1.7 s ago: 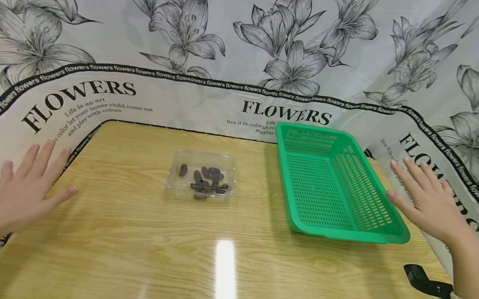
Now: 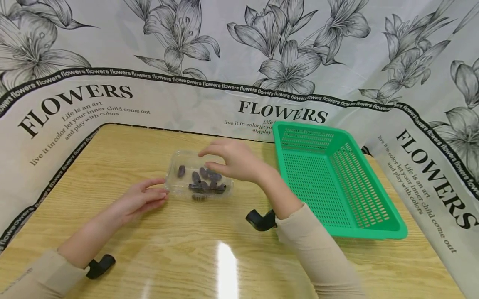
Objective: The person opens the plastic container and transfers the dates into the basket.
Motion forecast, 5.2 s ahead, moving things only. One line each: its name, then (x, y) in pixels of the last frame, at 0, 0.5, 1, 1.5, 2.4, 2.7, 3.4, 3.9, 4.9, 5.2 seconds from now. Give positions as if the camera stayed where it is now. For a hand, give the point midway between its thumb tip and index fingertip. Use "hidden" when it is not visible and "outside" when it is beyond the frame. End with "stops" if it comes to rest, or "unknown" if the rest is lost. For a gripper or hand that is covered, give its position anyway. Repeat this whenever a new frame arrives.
right hand: (210, 162) (181, 183) (174, 188) (174, 188) (172, 186) (173, 185) (175, 189) (175, 188) (173, 188) (189, 188)

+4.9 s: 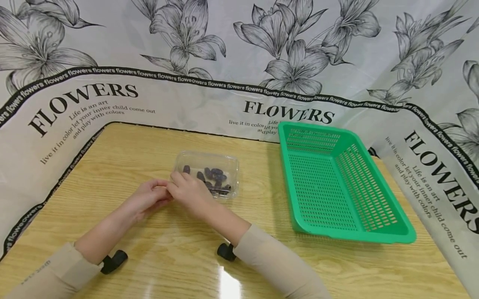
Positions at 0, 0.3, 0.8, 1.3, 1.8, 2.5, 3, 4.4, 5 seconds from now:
left hand: (180, 187) (180, 188) (195, 204) (219, 200) (223, 199) stops
right hand: (178, 187) (194, 188) (223, 190) (231, 191) (233, 191) (228, 191) (233, 186) (233, 182) (233, 178)

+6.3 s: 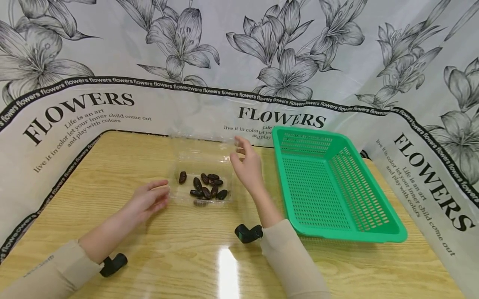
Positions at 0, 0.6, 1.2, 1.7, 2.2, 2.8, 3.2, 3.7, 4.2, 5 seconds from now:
dark brown date: (183, 177) (183, 177) (183, 177) (183, 177) (183, 177) (183, 177) (183, 177) (183, 176) (181, 189) (183, 177)
right hand: (241, 144) (244, 145) (246, 150) (248, 147) (233, 144) (204, 165) (196, 171) (191, 175) (187, 182) (188, 172)

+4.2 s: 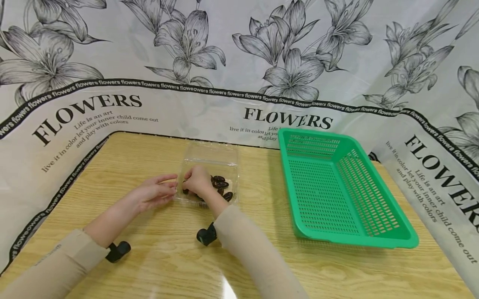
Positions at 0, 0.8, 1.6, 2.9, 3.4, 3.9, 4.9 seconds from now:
dark brown date: (186, 190) (188, 178) (197, 159) (265, 143) (288, 149) (298, 157) (293, 171)
right hand: (192, 183) (193, 173) (202, 156) (270, 140) (292, 144) (304, 154) (298, 166)

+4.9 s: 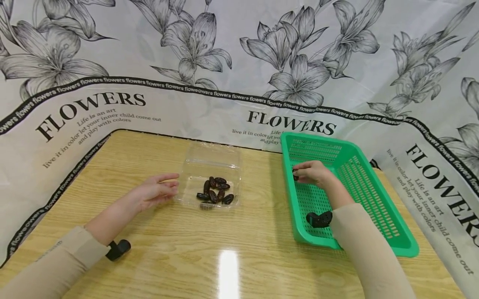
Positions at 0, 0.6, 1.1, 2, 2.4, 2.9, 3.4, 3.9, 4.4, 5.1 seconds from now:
dark brown date: (207, 187) (207, 187) (207, 187) (207, 187) (207, 187) (207, 187) (206, 187) (197, 183) (194, 184) (200, 171)
right hand: (300, 170) (299, 172) (298, 170) (274, 140) (247, 150) (221, 170) (213, 182) (206, 188) (202, 181) (208, 168)

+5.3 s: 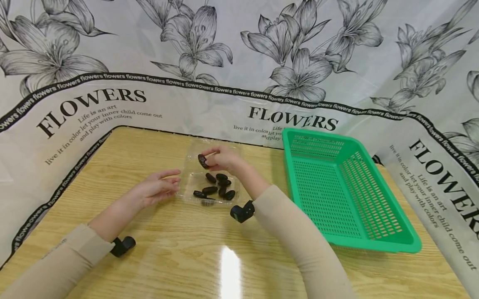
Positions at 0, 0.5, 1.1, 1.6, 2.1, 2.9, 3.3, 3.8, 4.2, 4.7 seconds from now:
dark brown date: (204, 161) (210, 154) (224, 146) (247, 141) (268, 140) (295, 145) (304, 149) (306, 159) (303, 170) (301, 177)
right hand: (212, 159) (218, 152) (233, 144) (256, 138) (276, 138) (304, 143) (313, 147) (313, 158) (311, 168) (310, 174)

